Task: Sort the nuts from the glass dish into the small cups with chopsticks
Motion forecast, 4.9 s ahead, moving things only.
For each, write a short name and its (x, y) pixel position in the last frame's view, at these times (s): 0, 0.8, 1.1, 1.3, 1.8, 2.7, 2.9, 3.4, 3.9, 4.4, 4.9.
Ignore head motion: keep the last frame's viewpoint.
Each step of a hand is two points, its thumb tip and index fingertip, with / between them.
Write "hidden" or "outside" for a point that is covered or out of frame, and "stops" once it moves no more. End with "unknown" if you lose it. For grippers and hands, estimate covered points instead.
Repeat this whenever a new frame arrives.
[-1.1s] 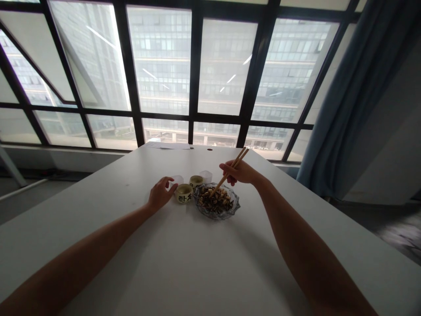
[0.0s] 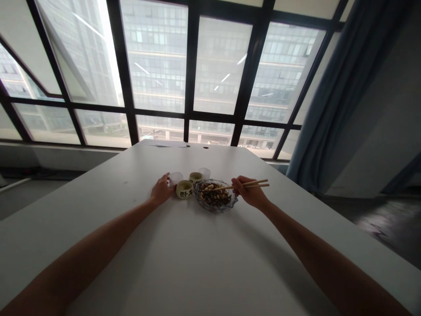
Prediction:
wooden chopsticks: (237, 186) (242, 201) (242, 202) (241, 202) (240, 207) (241, 203) (241, 204) (240, 199) (241, 196) (213, 181) (225, 172)
right hand: (232, 180)/(234, 190) (233, 194)/(234, 203) (234, 195)/(234, 204) (232, 195)/(232, 204) (229, 199)/(233, 208) (232, 197)/(238, 207) (230, 199)/(236, 207) (234, 192)/(234, 201) (240, 187)/(236, 195) (204, 174)/(205, 182) (218, 163)/(216, 173)

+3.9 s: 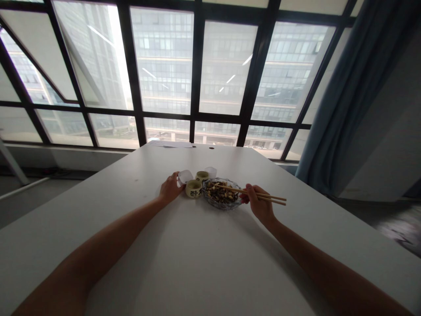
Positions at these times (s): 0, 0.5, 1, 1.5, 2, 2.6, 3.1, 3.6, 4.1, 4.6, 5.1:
wooden chopsticks: (249, 193) (221, 177) (233, 169) (244, 171) (245, 170) (250, 169) (250, 166) (235, 171) (237, 173) (245, 169) (241, 171)
left hand: (185, 184)/(180, 173) (183, 183)/(180, 173) (184, 184)/(180, 173) (185, 183)/(177, 171) (193, 188)/(189, 180) (199, 195)/(193, 176) (198, 196)/(194, 179) (197, 196)/(194, 179) (197, 194)/(194, 177) (198, 192)/(194, 176) (198, 192)/(196, 179)
right hand: (247, 184)/(244, 192) (212, 171)/(213, 179) (225, 160)/(223, 171) (236, 163)/(237, 174) (235, 164)/(236, 174) (246, 157)/(246, 169) (246, 156)/(244, 167) (227, 162)/(226, 173) (230, 163)/(231, 174) (233, 161)/(235, 174) (230, 165)/(233, 176)

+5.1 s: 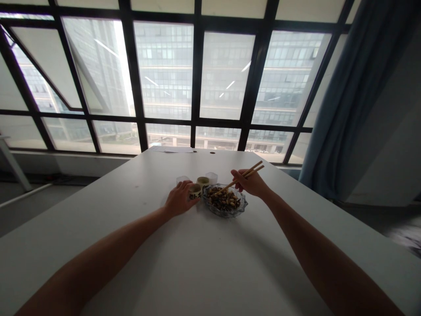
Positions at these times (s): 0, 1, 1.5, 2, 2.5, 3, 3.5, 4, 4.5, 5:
wooden chopsticks: (242, 177) (248, 176) (247, 178) (248, 175) (231, 181) (249, 173) (239, 166) (237, 165) (230, 164) (241, 163)
right hand: (230, 171)/(234, 183) (248, 167)/(245, 174) (239, 169)/(239, 179) (246, 161)/(245, 174) (228, 173)/(227, 182) (245, 164)/(244, 172) (233, 161)/(237, 168) (230, 160)/(234, 167) (228, 154)/(228, 163) (233, 155)/(236, 167)

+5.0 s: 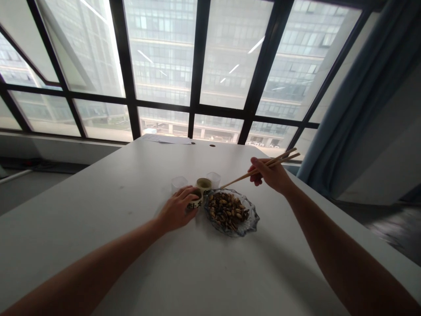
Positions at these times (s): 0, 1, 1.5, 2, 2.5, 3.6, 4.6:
wooden chopsticks: (259, 170) (263, 184) (260, 175) (266, 176) (253, 172) (262, 182) (259, 182)
right hand: (250, 159)/(249, 174) (247, 183)/(256, 193) (256, 162)/(255, 175) (259, 165)/(256, 178) (254, 158)/(248, 171) (254, 167)/(255, 183) (250, 168)/(251, 184)

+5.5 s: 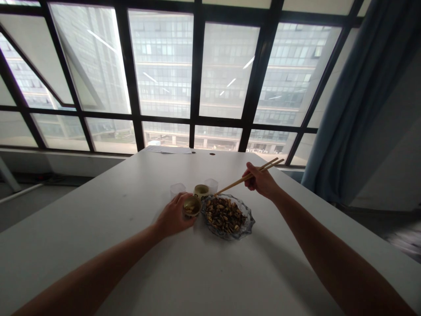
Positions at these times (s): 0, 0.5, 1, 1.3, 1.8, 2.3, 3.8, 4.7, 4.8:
wooden chopsticks: (249, 177) (234, 186) (238, 182) (242, 178) (240, 180) (244, 178) (243, 185) (242, 178) (244, 178)
left hand: (193, 216)/(193, 196) (193, 214)/(192, 193) (194, 211)/(187, 187) (192, 209)/(185, 187) (192, 210)/(188, 191) (185, 200)/(188, 194) (193, 210)/(177, 211) stops
right hand: (246, 162)/(244, 176) (232, 171)/(230, 187) (236, 168)/(233, 183) (241, 165)/(237, 178) (239, 169)/(233, 180) (242, 166)/(237, 180) (233, 176)/(236, 190) (239, 170)/(236, 178) (238, 171)/(234, 178)

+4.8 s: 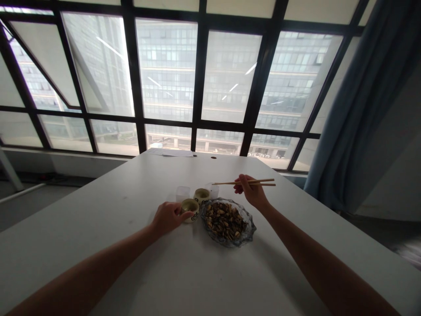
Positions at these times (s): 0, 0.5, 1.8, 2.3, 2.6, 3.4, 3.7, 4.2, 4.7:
wooden chopsticks: (245, 183) (252, 185) (245, 191) (248, 185) (250, 182) (252, 181) (259, 177) (263, 176) (255, 179)
small clear plastic cup: (212, 190) (212, 190) (212, 190) (212, 190) (212, 190) (212, 190) (214, 188) (217, 185) (221, 188)
left hand: (192, 212)/(175, 217) (191, 213)/(182, 207) (191, 213)/(182, 209) (190, 213)/(182, 209) (191, 213)/(182, 209) (195, 194)/(191, 191) (215, 193)/(211, 176) (212, 193)/(217, 177) (219, 197)/(222, 179)
right hand: (239, 176)/(235, 183) (242, 174)/(243, 189) (232, 187)/(238, 198) (241, 174)/(243, 188) (247, 168)/(246, 182) (249, 167)/(246, 181) (258, 164)/(253, 177) (264, 164)/(257, 176) (252, 169)/(247, 180)

